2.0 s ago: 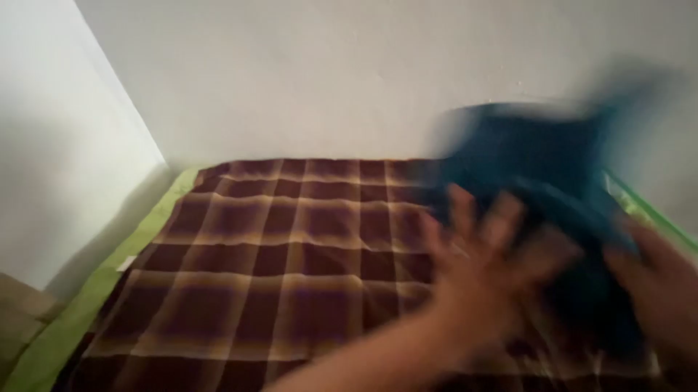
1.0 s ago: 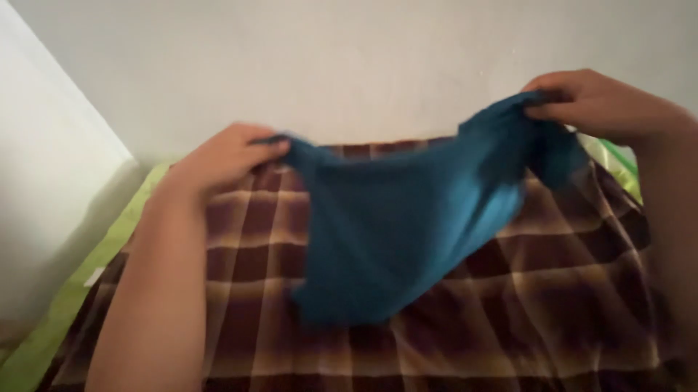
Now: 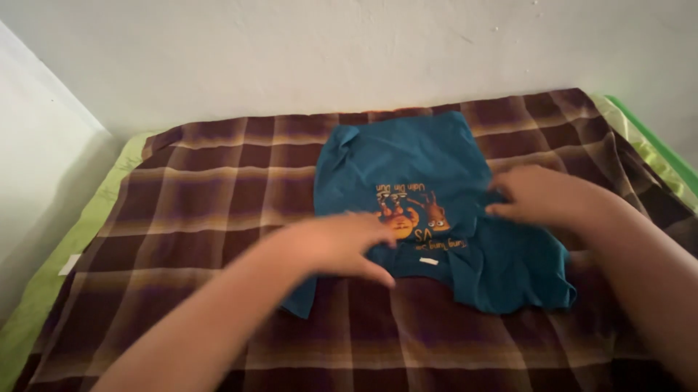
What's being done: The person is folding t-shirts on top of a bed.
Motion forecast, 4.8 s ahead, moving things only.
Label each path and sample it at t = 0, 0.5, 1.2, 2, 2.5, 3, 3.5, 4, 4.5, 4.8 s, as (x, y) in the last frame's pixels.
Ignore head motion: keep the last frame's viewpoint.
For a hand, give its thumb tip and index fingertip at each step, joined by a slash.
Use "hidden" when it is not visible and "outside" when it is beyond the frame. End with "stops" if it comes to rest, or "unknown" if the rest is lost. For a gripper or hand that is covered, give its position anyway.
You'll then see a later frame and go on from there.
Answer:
teal t-shirt: (414, 207) (422, 203) (535, 181) (409, 147) (437, 129) (399, 14) (410, 206) (412, 201) (417, 212) (416, 208)
left hand: (386, 286)/(390, 248) (416, 245)/(410, 241) (446, 272)/(463, 249) (343, 148)/(323, 112) (184, 77)/(163, 64) (220, 66)/outside (285, 229)/(302, 210) (318, 175)/(282, 150) (326, 137)/(297, 132) (315, 139)/(301, 136)
right hand: (490, 213)/(491, 197) (496, 175)/(481, 169) outside (486, 192)/(473, 169) (636, 63)/(621, 69) outside (531, 181)/(523, 171) (475, 170)/(480, 135) (484, 178)/(489, 121) (479, 167)/(497, 123)

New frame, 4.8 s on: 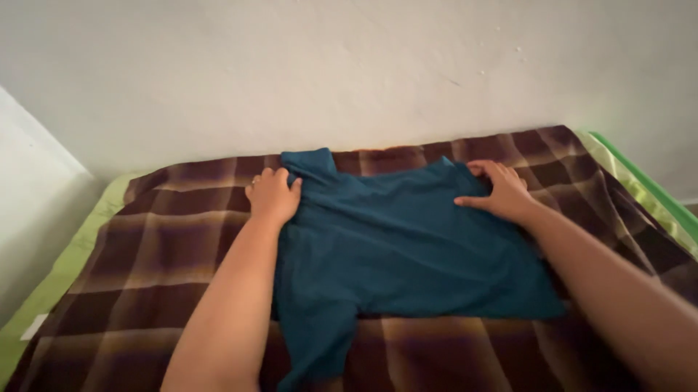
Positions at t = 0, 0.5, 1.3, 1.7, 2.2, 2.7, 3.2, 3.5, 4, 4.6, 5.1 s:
teal t-shirt: (401, 246) (396, 245) (374, 143) (388, 72) (401, 126) (384, 122) (410, 262) (409, 273) (406, 282) (397, 241) (394, 245)
left hand: (301, 183)/(287, 180) (316, 234)/(278, 213) (199, 94)/(196, 87) outside outside (213, 98)/(220, 102) (264, 339)/(265, 337) (284, 377)/(282, 373) outside (267, 240)/(285, 245) (279, 296)/(273, 235)
right hand: (458, 204)/(470, 163) (489, 239)/(510, 221) (564, 85)/(547, 91) outside outside (654, 141)/(635, 140) (571, 292)/(568, 290) (578, 304)/(576, 302) (589, 323)/(569, 317) (516, 219)/(498, 222) (516, 241)/(510, 244)

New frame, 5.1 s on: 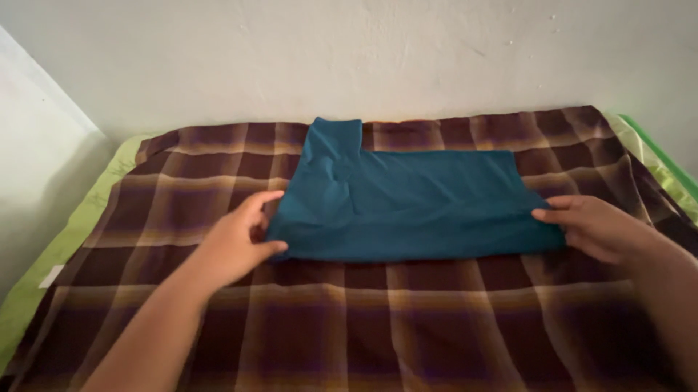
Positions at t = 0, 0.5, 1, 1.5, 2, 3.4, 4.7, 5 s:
left hand: (288, 250)/(284, 189) (265, 223)/(285, 196) (301, 256)/(296, 216) (284, 251)/(294, 207) (297, 253)/(299, 210) (307, 221)/(301, 175) (347, 173)/(340, 167) (336, 177)/(331, 178)
right hand: (536, 213)/(528, 216) (540, 211)/(533, 219) (542, 222)/(547, 230) (540, 234)/(562, 240) (538, 231)/(539, 222) (535, 220)/(526, 204) (411, 200)/(399, 191) (360, 185)/(342, 170)

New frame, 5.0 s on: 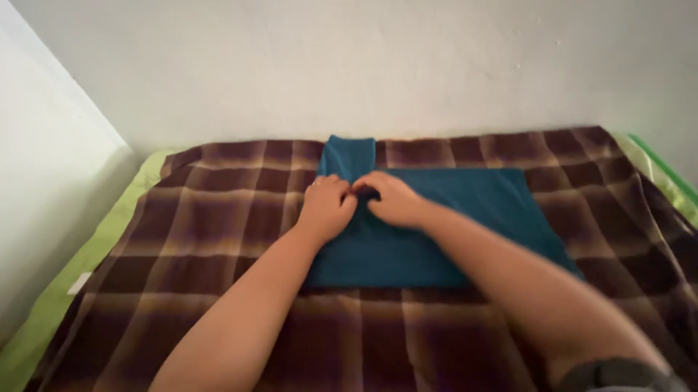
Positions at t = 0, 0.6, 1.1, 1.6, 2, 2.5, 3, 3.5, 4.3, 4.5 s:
teal t-shirt: (425, 231) (429, 224) (433, 223) (428, 224) (438, 228) (423, 227) (433, 247) stops
left hand: (351, 197)/(346, 198) (352, 193)/(352, 177) (337, 193)/(335, 176) (342, 202)/(342, 195) (383, 171)/(396, 159) (330, 168)/(332, 165) (324, 245)/(336, 235) (355, 269)/(341, 256) (322, 199)/(310, 208) (318, 200)/(310, 210)
right hand: (374, 205)/(356, 191) (374, 205)/(359, 185) (372, 200)/(366, 177) (413, 190)/(404, 167) (475, 189)/(473, 169) (492, 185)/(492, 170) (545, 223)/(537, 215) (540, 224)/(537, 214) (531, 208)/(533, 193) (531, 206)/(533, 199)

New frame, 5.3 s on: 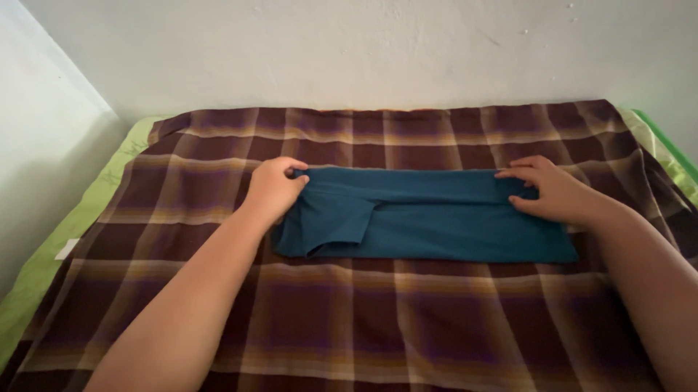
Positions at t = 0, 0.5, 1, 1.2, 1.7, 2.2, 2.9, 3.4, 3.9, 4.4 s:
left hand: (306, 178)/(304, 167) (314, 175)/(319, 174) (306, 174)/(302, 167) (305, 170)/(296, 161) (321, 246)/(317, 234) (357, 241)/(359, 212) (375, 214)/(374, 202) (372, 212)/(373, 202) (373, 210)/(372, 200) (384, 230)/(385, 192)
right hand: (510, 203)/(499, 178) (474, 199)/(457, 181) (364, 252)/(351, 234) (373, 249)/(354, 240) (371, 239)/(363, 226) (472, 191)/(461, 172) (547, 203)/(541, 184) (549, 196)/(554, 185) (528, 188)/(558, 185) (527, 185)/(541, 163)

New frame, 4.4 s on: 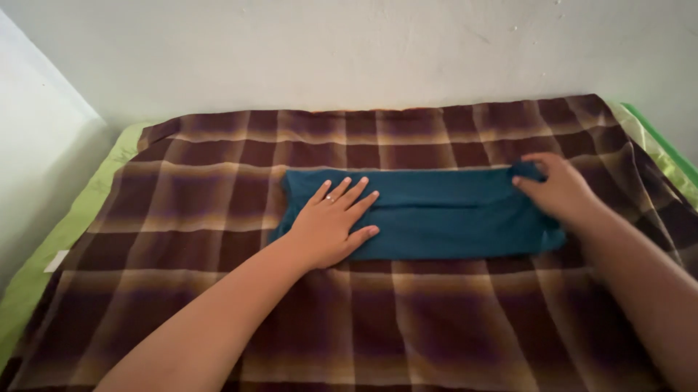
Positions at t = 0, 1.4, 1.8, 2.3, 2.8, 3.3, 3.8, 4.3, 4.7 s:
teal t-shirt: (417, 213) (380, 216) stops
left hand: (375, 231)/(375, 193) (409, 188)/(398, 177) (423, 179)/(417, 169) (413, 160)/(410, 157) (416, 183)/(405, 158) (421, 182)/(413, 157) (426, 186)/(417, 156) (419, 189)/(406, 150) (437, 207)/(424, 189)
right hand: (516, 181)/(529, 159) (436, 228)/(412, 215) (438, 227)/(426, 220) (425, 220)/(415, 211) (448, 186)/(446, 162) (446, 193)/(448, 163) (451, 181)/(447, 156) (456, 174)/(462, 150) (449, 203)/(452, 173)

